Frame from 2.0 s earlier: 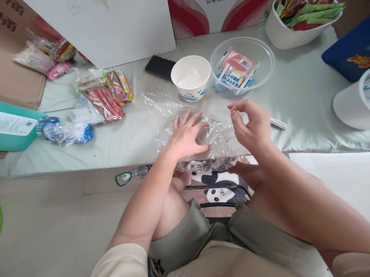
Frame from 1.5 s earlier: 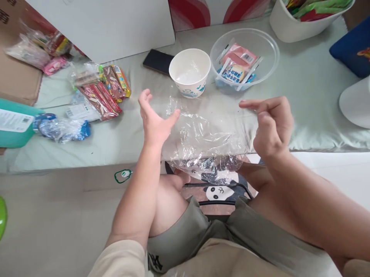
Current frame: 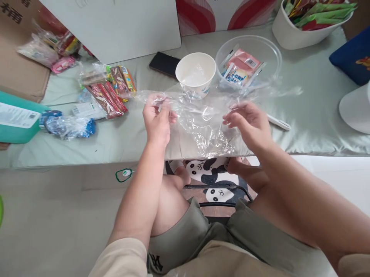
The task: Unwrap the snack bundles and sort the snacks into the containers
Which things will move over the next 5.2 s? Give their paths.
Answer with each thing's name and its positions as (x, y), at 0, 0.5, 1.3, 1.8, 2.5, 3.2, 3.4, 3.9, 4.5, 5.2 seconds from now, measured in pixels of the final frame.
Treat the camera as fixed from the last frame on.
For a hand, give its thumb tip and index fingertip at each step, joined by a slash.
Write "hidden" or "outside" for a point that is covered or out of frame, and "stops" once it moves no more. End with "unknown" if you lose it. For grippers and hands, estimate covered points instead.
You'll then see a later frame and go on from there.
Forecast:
clear plastic wrap sheet: (205, 119) (209, 125) (211, 120) (214, 113) (214, 127) (207, 136) (204, 136) (204, 136) (193, 138) (199, 156)
left hand: (171, 94)/(165, 99) (186, 108)/(178, 109) (183, 107)/(169, 100) (173, 106)/(167, 106) (172, 114)/(172, 107) (176, 115)/(176, 112) (172, 112)/(173, 109) (176, 112)/(172, 103) (170, 105)/(170, 103) (184, 128)/(181, 105)
right hand: (227, 116)/(230, 109) (231, 113)/(234, 103) (241, 109)/(250, 105) (253, 107)/(264, 106) (252, 105)/(253, 104) (241, 126)/(240, 117) (241, 135)/(233, 128) (236, 138)/(239, 141) (219, 169)/(218, 163) (200, 148)/(195, 123)

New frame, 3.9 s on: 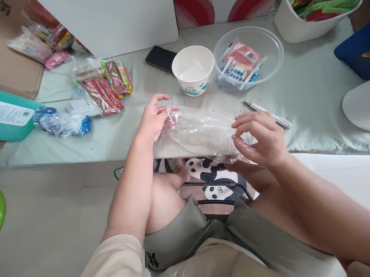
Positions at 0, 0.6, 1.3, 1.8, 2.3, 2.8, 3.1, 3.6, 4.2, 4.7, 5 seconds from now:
clear plastic wrap sheet: (201, 134) (189, 136) (195, 155) (209, 132) (210, 126) (205, 124) (204, 120) (213, 100) (216, 131) (212, 125) (212, 123)
left hand: (172, 110)/(168, 100) (166, 102)/(166, 100) (179, 126)/(177, 102) (176, 105)/(172, 97) (157, 92)/(174, 100) (203, 120)/(193, 122) (206, 130)/(203, 131) (198, 128)/(191, 126) (184, 127)/(199, 111) (203, 109)/(191, 100) (205, 112)/(188, 101)
right hand: (233, 136)/(236, 140) (217, 168)/(216, 162) (196, 147)/(192, 120) (211, 125)/(221, 133) (217, 120)/(224, 126) (220, 122)/(221, 141) (231, 111)/(222, 133) (229, 135)/(223, 127) (262, 114)/(235, 128) (224, 118)/(231, 109) (218, 118)/(223, 117)

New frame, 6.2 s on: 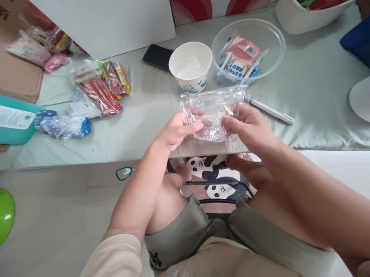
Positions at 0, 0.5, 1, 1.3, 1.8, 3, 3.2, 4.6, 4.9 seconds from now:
clear plastic wrap sheet: (213, 112) (212, 117) (211, 124) (209, 126) (205, 122) (214, 112) (214, 119) hidden hidden
left hand: (206, 125)/(202, 116) (201, 123)/(200, 115) (192, 111)/(192, 122) (196, 132)/(197, 118) (191, 120)/(188, 102) (208, 126)/(213, 110) (205, 125)/(210, 121) (167, 94)/(163, 95) (121, 94)/(114, 98)
right hand: (217, 120)/(227, 122) (223, 113)/(224, 112) (226, 122)/(226, 124) (232, 110)/(223, 127) (217, 136)/(217, 116) (215, 127)/(210, 111) (218, 122)/(216, 122) unknown

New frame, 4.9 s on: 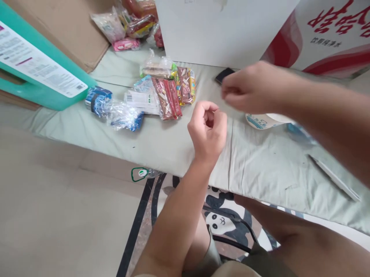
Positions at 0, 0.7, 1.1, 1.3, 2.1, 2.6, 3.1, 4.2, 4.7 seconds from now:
bunch of red and green snack sticks: (168, 98) (185, 90) (270, 147) (274, 153) (302, 172) (295, 175) (290, 177) (292, 175) (293, 173)
clear plastic wrap sheet: (168, 98) (186, 90) (273, 149) (277, 156) (304, 174) (295, 175) (290, 176) (291, 174) (292, 173)
white utility knife: (334, 178) (334, 178) (334, 178) (334, 178) (334, 178) (334, 178) (334, 178) (327, 167) (340, 198)
left hand: (220, 111)/(219, 115) (196, 114)/(194, 121) (274, 147)/(263, 134) (285, 159)/(275, 141) (303, 205)/(300, 179) (298, 192)/(308, 182) (288, 179)/(299, 174) (284, 179)/(296, 163) (284, 179)/(297, 166)
right hand: (228, 99)/(228, 98) (193, 109)/(184, 92) (282, 165)/(280, 149) (280, 174)/(285, 155) (315, 198)/(321, 191) (300, 188)/(305, 193) (310, 190)/(307, 193) (331, 175)/(334, 163) (347, 209)/(327, 211)

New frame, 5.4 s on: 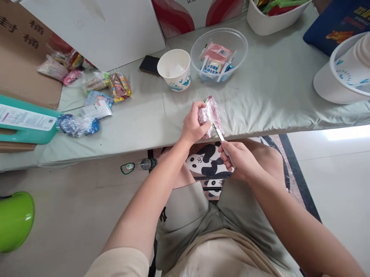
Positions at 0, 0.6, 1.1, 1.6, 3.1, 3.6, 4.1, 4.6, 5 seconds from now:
bunch of red and green snack sticks: (210, 117) (210, 124) (204, 127) (196, 124) (190, 124) stops
clear plastic wrap sheet: (211, 117) (210, 124) (205, 126) (193, 122) (191, 110) (190, 111) (192, 117) (193, 120) (193, 127)
white utility knife: (221, 138) (239, 103) (249, 108) stops
left hand: (206, 122)/(204, 109) (204, 126)/(197, 122) (189, 118)/(190, 122) (161, 129)/(154, 121) (154, 101)/(156, 97) (171, 133)/(173, 121) (165, 143)/(168, 145) (163, 157)/(165, 162) (158, 170)/(155, 176)
right hand: (218, 141)/(220, 151) (245, 108)/(243, 107) (218, 126)/(214, 126) (243, 120)/(234, 119) (229, 85)/(220, 81) (207, 124)/(201, 113) (220, 137)/(220, 143) (225, 148)/(228, 153) (229, 153)/(234, 156)

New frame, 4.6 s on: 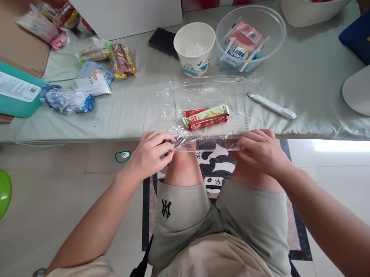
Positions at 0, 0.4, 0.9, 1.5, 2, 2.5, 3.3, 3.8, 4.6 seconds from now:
bunch of red and green snack sticks: (206, 117) (206, 117) (199, 119) (218, 111) (239, 36) (246, 41) stops
clear plastic wrap sheet: (205, 112) (205, 119) (203, 128) (214, 115) (214, 115) (214, 115) (208, 121) (212, 110) (206, 124)
left hand: (169, 148)/(170, 155) (161, 163)/(158, 168) (185, 108)/(192, 103) (184, 106)/(191, 102) (185, 109)/(190, 102) (187, 112)/(190, 101) (174, 145)/(182, 143) (160, 103)/(158, 110) (165, 117)/(163, 113)
right hand: (238, 147)/(241, 152) (243, 152)/(248, 156) (209, 123)/(200, 112) (224, 120)/(219, 107) (238, 48)/(250, 26) (242, 147)/(252, 137) (243, 147)/(244, 137) (267, 118)/(261, 124) (248, 111)/(249, 112)

